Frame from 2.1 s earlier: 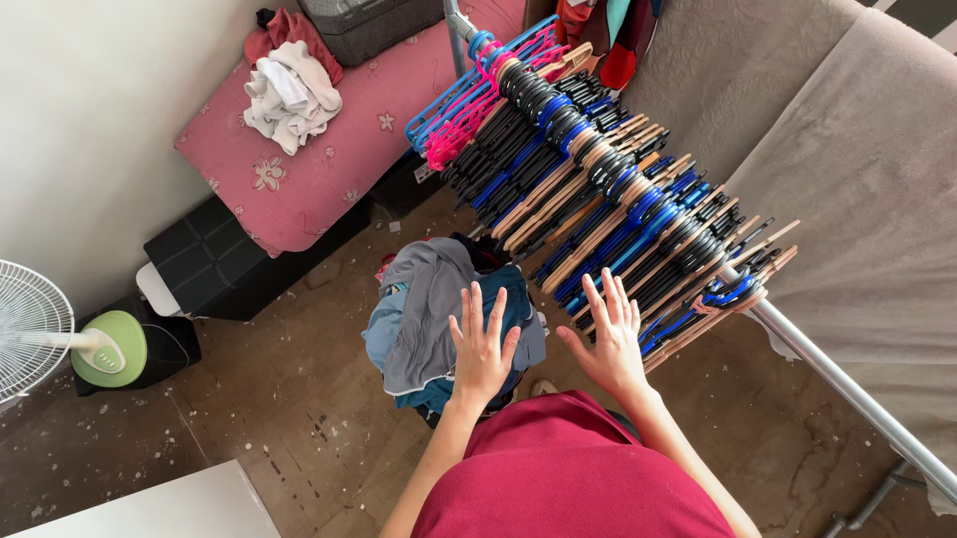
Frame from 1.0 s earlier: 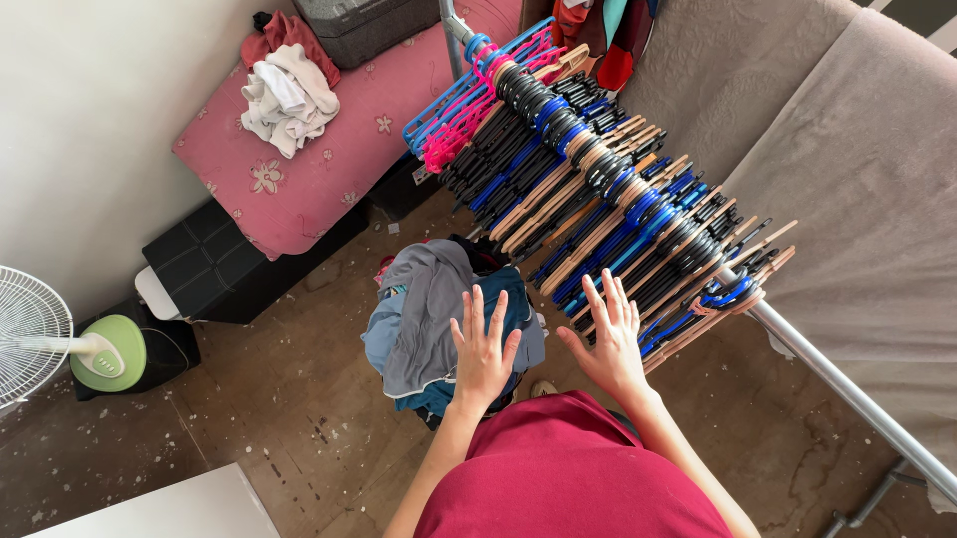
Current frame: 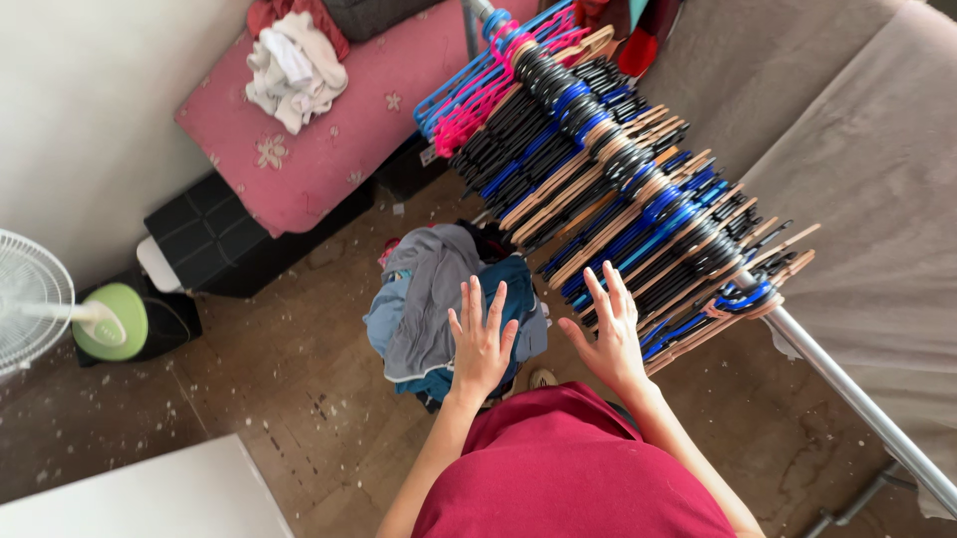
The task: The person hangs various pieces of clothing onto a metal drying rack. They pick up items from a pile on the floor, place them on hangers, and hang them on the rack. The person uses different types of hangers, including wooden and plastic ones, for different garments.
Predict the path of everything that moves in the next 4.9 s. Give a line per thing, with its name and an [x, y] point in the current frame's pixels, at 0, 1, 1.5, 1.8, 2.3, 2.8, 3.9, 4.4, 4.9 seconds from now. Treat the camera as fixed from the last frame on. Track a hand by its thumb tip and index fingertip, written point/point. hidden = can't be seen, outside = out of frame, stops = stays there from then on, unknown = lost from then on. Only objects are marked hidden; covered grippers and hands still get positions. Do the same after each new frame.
gray shirt with white trim: [429, 299] [449, 283] [425, 275] [434, 283] [424, 312] [482, 320] [455, 307] [441, 284] [439, 265]
left hand: [515, 322]/[501, 285] [456, 373]/[447, 350] [463, 347]/[441, 309] [451, 316]/[451, 313] [342, 353]/[371, 350] [340, 366]/[339, 363] [365, 377]/[382, 367] [360, 267]/[371, 262] [360, 245]/[386, 229]
right hand: [561, 323]/[588, 271] [504, 354]/[490, 324] [471, 315]/[475, 309] [480, 299]/[493, 303] [517, 337]/[512, 318] [648, 350]/[630, 320] [645, 279]/[627, 277] [569, 281]/[557, 281] [528, 295]/[535, 279]

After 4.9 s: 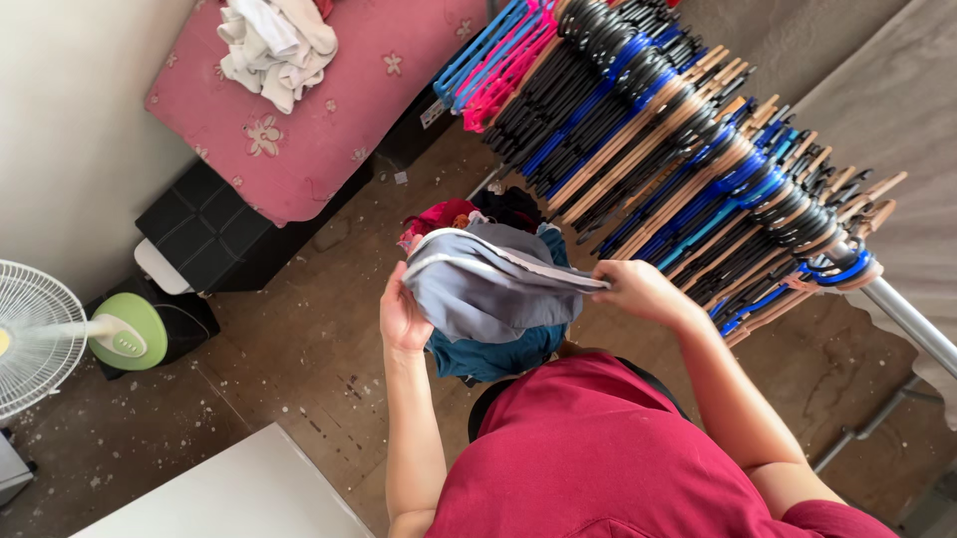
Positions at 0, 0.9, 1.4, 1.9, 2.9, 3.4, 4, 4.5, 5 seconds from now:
gray shirt with white trim: [490, 281] [499, 259] [568, 282] [656, 357] [888, 458] [879, 459] [867, 450] [771, 428] [695, 356]
left hand: [397, 265]/[422, 242] [502, 305]/[494, 277] [397, 271]/[393, 255] [516, 357]/[510, 350] [836, 399]/[827, 395] [779, 385]/[800, 403] [717, 392]/[768, 394] [711, 415]/[747, 405] [671, 394]/[694, 384]
right hand: [590, 303]/[594, 283] [564, 261]/[561, 252] [745, 280]/[753, 275] [816, 356]/[823, 356] outside outside outside [842, 478]/[820, 454] [726, 407]/[717, 387]

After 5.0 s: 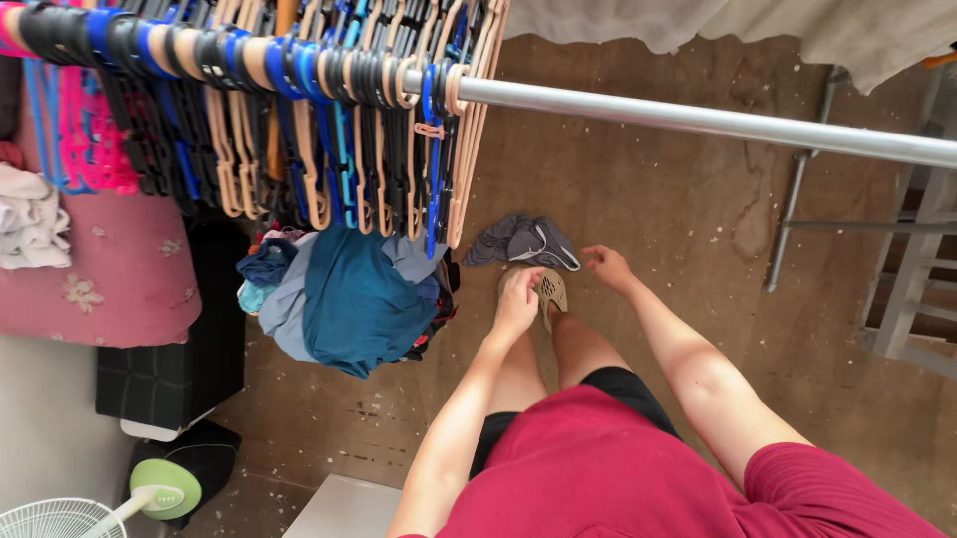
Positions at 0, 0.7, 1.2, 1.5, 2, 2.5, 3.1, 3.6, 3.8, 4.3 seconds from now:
gray shirt with white trim: [523, 244] [518, 240] [519, 235] [545, 244] [554, 324] [663, 305] [536, 276] [471, 296] [498, 281] [539, 264]
beige plastic hanger: [477, 127] [477, 127] [477, 127] [477, 127] [477, 127] [477, 127] [477, 127] [498, 83] [544, 83] [592, 169]
left hand: [528, 292]/[539, 269] [510, 279]/[511, 254] [507, 280]/[505, 257] [550, 253]/[557, 263] [598, 379]/[584, 384] [503, 349]/[491, 332] [523, 277]/[515, 279] [491, 296]/[491, 291] [491, 285]/[484, 299] [517, 252]/[514, 248]
right hand: [591, 258]/[577, 244] [539, 253]/[533, 242] [532, 230]/[526, 228] [556, 264]/[558, 262] [551, 291]/[531, 255] [807, 265]/[783, 227] [535, 186]/[535, 168] [505, 145]/[506, 153] [546, 153]/[543, 158] [643, 211]/[630, 197]

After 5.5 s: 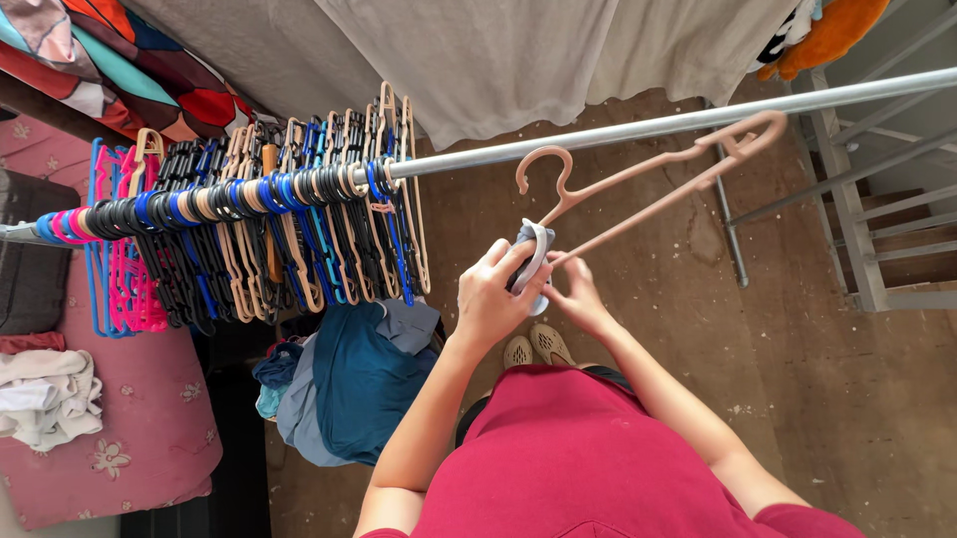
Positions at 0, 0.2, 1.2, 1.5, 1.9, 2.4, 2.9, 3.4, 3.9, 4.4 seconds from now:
gray shirt with white trim: [531, 263] [539, 287] [595, 237] [573, 271] [553, 280] [587, 269] [616, 247] [598, 286] [583, 251] [585, 284]
beige plastic hanger: [636, 194] [663, 230] [539, 238] [531, 249] [554, 259] [591, 233] [616, 237] [624, 254] [577, 251] [653, 260]
left hand: [548, 268]/[538, 246] [552, 301]/[539, 283] [452, 309]/[462, 297] [457, 291]/[464, 285] [489, 287]/[495, 274] [512, 289]/[510, 282] [541, 271]/[526, 262] [522, 266]/[507, 266] [506, 261]/[495, 257] [471, 271]/[474, 267]
right hand: [544, 291]/[553, 260] [539, 283]/[540, 255] [733, 196]/[730, 172] [726, 293]/[707, 290] [649, 256]/[652, 249] [686, 252]/[687, 253] [729, 237]/[731, 236] [792, 233]/[776, 243] [650, 255]/[660, 249] [730, 297]/[735, 309]

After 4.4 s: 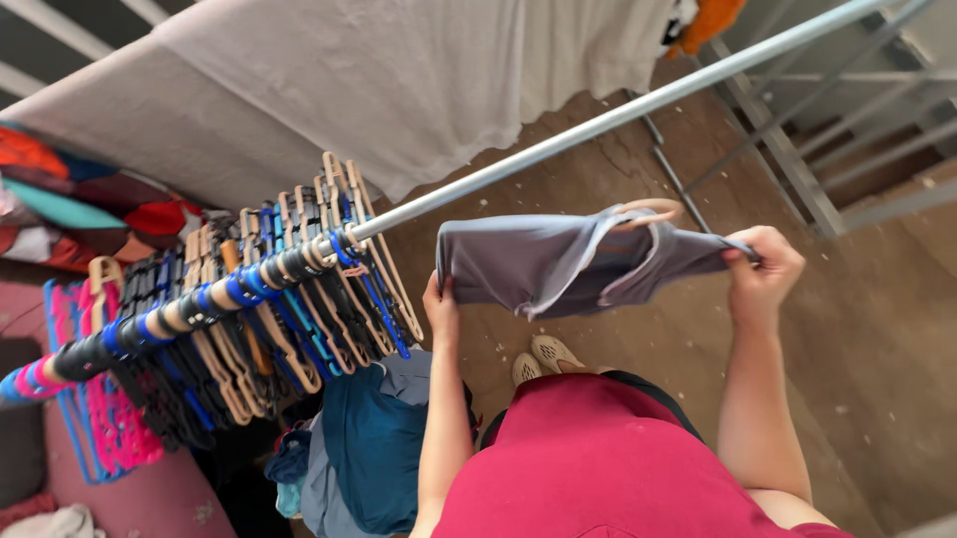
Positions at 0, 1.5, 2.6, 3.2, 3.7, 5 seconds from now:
gray shirt with white trim: [576, 265] [713, 244] [732, 124] [591, 266] stops
teal shirt with white trim: [374, 445] [374, 445] [374, 445] [374, 445] [374, 445] [241, 509]
beige plastic hanger: [636, 224] [813, 211] [835, 22] [813, 46] hidden hidden
left hand: [462, 277]/[464, 274] [720, 258]/[702, 256] [716, 163]/[709, 155] [488, 284]/[464, 258] outside [303, 492]/[310, 495]
right hand: [719, 241]/[726, 251] [823, 285]/[825, 294] [789, 143]/[836, 109] [565, 210]/[547, 171] [370, 472]/[335, 459] [235, 460]/[220, 455]

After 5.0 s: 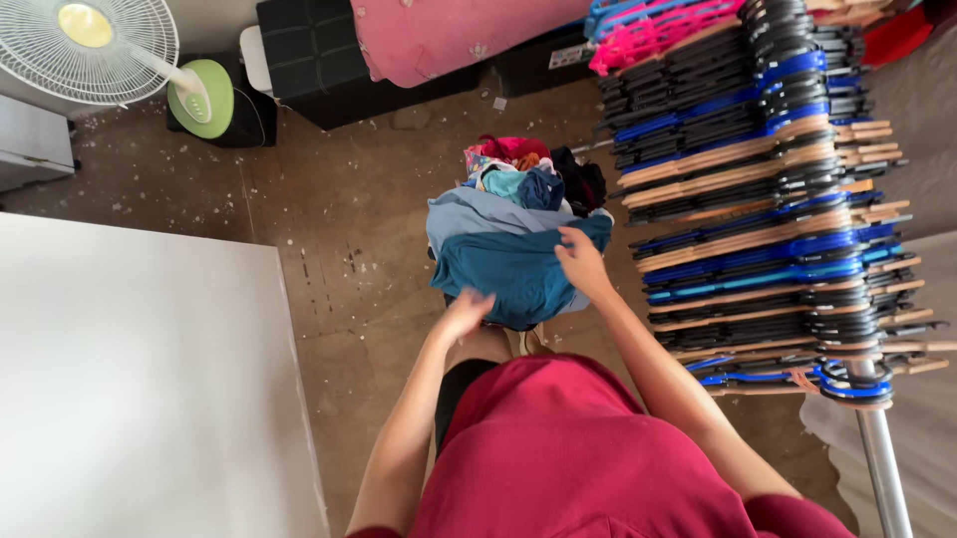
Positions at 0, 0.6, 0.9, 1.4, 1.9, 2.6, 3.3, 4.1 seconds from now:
teal shirt with white trim: [516, 272] [508, 280] [529, 247] [551, 243] [460, 235] [549, 322] [611, 488] [645, 456]
left hand: [494, 296]/[484, 293] [510, 273]/[499, 237] [498, 277]/[496, 248] [485, 204]/[509, 212] [430, 185]/[451, 186] [553, 317]/[558, 303] [541, 451]/[565, 468] [581, 422]/[611, 416]
right hand: [554, 246]/[558, 224] [517, 253]/[529, 256] [582, 172]/[581, 183] [609, 167]/[600, 203] [470, 252]/[486, 206] [560, 329]/[561, 326] outside outside/[765, 530]

